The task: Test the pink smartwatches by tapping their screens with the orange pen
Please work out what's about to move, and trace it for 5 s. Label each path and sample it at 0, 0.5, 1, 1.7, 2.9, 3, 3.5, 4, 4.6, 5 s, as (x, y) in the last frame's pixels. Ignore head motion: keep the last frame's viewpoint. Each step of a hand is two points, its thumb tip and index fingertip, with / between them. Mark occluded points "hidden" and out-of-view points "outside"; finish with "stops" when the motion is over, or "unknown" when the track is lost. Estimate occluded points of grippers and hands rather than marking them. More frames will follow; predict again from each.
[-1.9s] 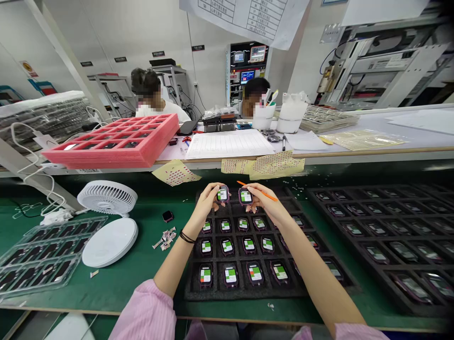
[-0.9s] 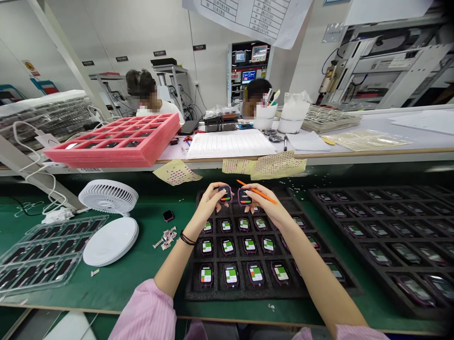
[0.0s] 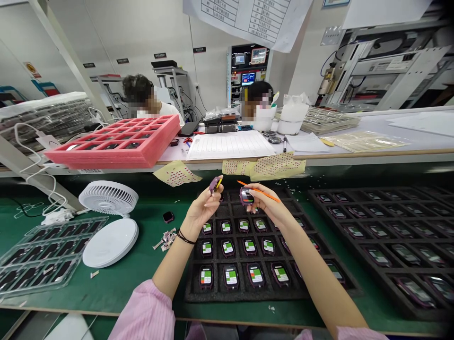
pink smartwatch: (214, 184) (215, 185) (215, 184) (222, 191) (222, 192) (222, 192) (226, 193) (224, 197) stops
left hand: (215, 189)/(218, 176) (216, 189)/(219, 177) (214, 188)/(219, 176) (228, 200)/(226, 182) (228, 195)/(225, 183) (227, 192)/(225, 182) (227, 192)/(227, 182) (228, 193)/(230, 187) (230, 196)/(232, 188) (230, 197)/(231, 186)
right hand: (249, 191)/(245, 188) (248, 191)/(245, 189) (248, 191)/(244, 189) (247, 192)/(243, 190) (244, 197)/(241, 190) (244, 196)/(242, 190) (244, 198)/(243, 189) (243, 196)/(243, 192) (242, 197)/(243, 195) (241, 203)/(243, 193)

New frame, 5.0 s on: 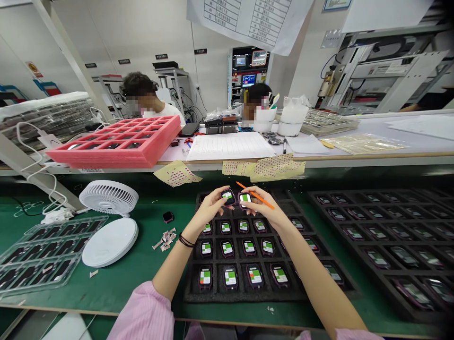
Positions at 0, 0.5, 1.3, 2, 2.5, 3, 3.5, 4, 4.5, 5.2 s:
left hand: (230, 197)/(231, 186) (232, 198)/(233, 189) (231, 200)/(230, 184) (230, 194)/(233, 195) (236, 205)/(232, 190) (233, 195)/(232, 197) (234, 202)/(233, 188) (232, 198)/(234, 188) (232, 196)/(233, 191) (235, 206)/(233, 187)
right hand: (240, 203)/(243, 194) (246, 192)/(245, 193) (244, 197)/(242, 190) (246, 192)/(246, 195) (242, 206)/(243, 192) (245, 195)/(247, 196) (246, 196)/(244, 190) (245, 193)/(248, 193) (246, 198)/(242, 190) (249, 193)/(245, 189)

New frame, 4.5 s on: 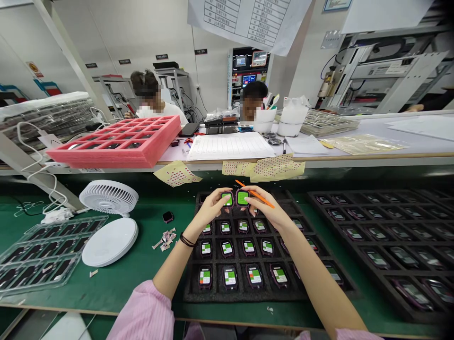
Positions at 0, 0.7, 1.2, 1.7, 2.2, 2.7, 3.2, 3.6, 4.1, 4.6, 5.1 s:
orange pen: (256, 195) (258, 192) (251, 199) (250, 200) (249, 202) (251, 199) (293, 211) (293, 218) (287, 215) (287, 216) (262, 197)
pink smartwatch: (227, 199) (230, 198) (235, 205) (234, 207) (236, 211) (236, 210) (237, 210) (236, 209) (236, 209) (236, 208) (233, 206)
pink smartwatch: (243, 197) (245, 196) (244, 204) (239, 206) (242, 209) (242, 208) (242, 208) (242, 208) stops
left hand: (232, 196)/(233, 191) (234, 206)/(233, 187) (239, 214)/(241, 194) (239, 214)/(240, 197) (243, 218)/(245, 200) (243, 218)/(244, 200) (244, 220)/(244, 198) (245, 221)/(241, 196) (242, 219)/(241, 195) (242, 219)/(241, 195) (239, 213)/(238, 196)
right hand: (245, 198)/(242, 191) (248, 193)/(245, 189) (241, 195)/(234, 196) (240, 208)/(233, 194) (240, 214)/(234, 200) (240, 209)/(234, 191) (290, 202)/(266, 214) (285, 209)/(263, 216) (281, 207)/(260, 216) (280, 208)/(260, 217) (242, 206)/(257, 207)

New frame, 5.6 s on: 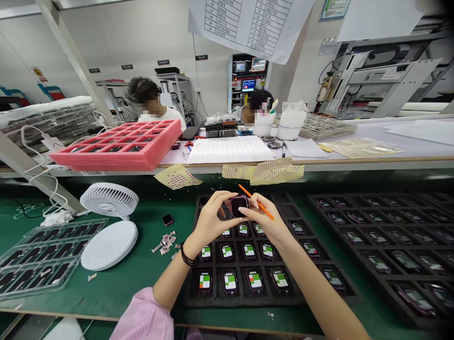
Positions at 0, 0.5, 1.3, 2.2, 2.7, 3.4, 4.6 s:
orange pen: (257, 202) (256, 201) (260, 199) (259, 193) (276, 197) (274, 199) (264, 196)
pink smartwatch: (239, 206) (236, 204) (219, 191) (236, 196) hidden hidden hidden
pink smartwatch: hidden hidden hidden (252, 212) (252, 211) (250, 200) (230, 201)
pink smartwatch: hidden hidden hidden (268, 212) (270, 210) (273, 208) (253, 202)
left hand: (244, 218)/(240, 196) (240, 215)/(236, 192) (227, 200)/(215, 183) (239, 204)/(236, 193) (253, 218)/(252, 208) (254, 209)/(250, 197) (237, 202)/(234, 195)
right hand: (243, 208)/(259, 209) (246, 201)/(256, 210) (247, 199)/(259, 207) (252, 194)/(256, 195) (269, 202)/(269, 203) (267, 199)/(264, 201) (253, 198)/(246, 192)

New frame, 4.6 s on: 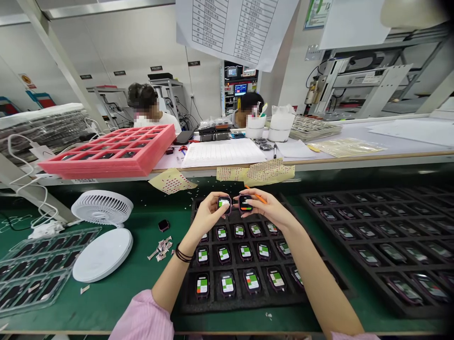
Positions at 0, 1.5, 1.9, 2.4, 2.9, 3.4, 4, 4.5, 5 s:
left hand: (231, 204)/(229, 197) (229, 205)/(224, 189) (223, 197)/(222, 188) (223, 198)/(223, 189) (225, 200)/(224, 192) (223, 196)/(227, 198) (222, 196)/(227, 198) (228, 204)/(224, 190) (225, 198)/(226, 200)
right hand: (246, 200)/(240, 194) (244, 203)/(238, 194) (242, 209)/(236, 194) (241, 204)/(237, 195) (242, 204)/(236, 194) (242, 198)/(237, 198) (242, 201)/(238, 199) (240, 213)/(236, 197) (242, 198)/(240, 199)

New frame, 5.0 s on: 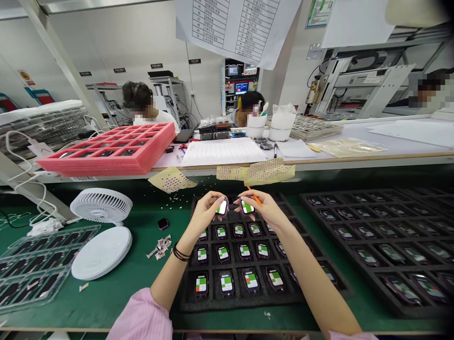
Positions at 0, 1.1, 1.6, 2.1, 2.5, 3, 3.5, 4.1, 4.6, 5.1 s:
orange pen: (255, 196) (255, 195) (254, 196) (255, 195) (254, 196) (246, 200) (249, 211) (245, 207) (244, 207) (287, 214)
pink smartwatch: (222, 207) (219, 202) (223, 198) (223, 196) (222, 196) (232, 210) (234, 214) (233, 215) (232, 214) (230, 210)
pink smartwatch: (248, 206) (248, 204) (245, 202) (245, 200) (244, 199) (240, 208) (240, 211) (240, 212) (239, 211) (237, 208)
left hand: (225, 197)/(225, 200) (227, 197)/(223, 197) (224, 199)/(223, 186) (223, 200)/(222, 186) (228, 205)/(221, 186) (234, 216)/(239, 201) (235, 220)/(240, 201) (234, 221)/(242, 201) (235, 220)/(242, 201) (234, 218)/(236, 197)
right hand: (241, 198)/(239, 198) (243, 200)/(239, 195) (241, 207)/(237, 192) (248, 193)/(238, 186) (246, 201)/(238, 185) (237, 203)/(231, 192) (241, 217)/(227, 206) (236, 219)/(227, 203) (234, 216)/(226, 202) (294, 201)/(265, 213)

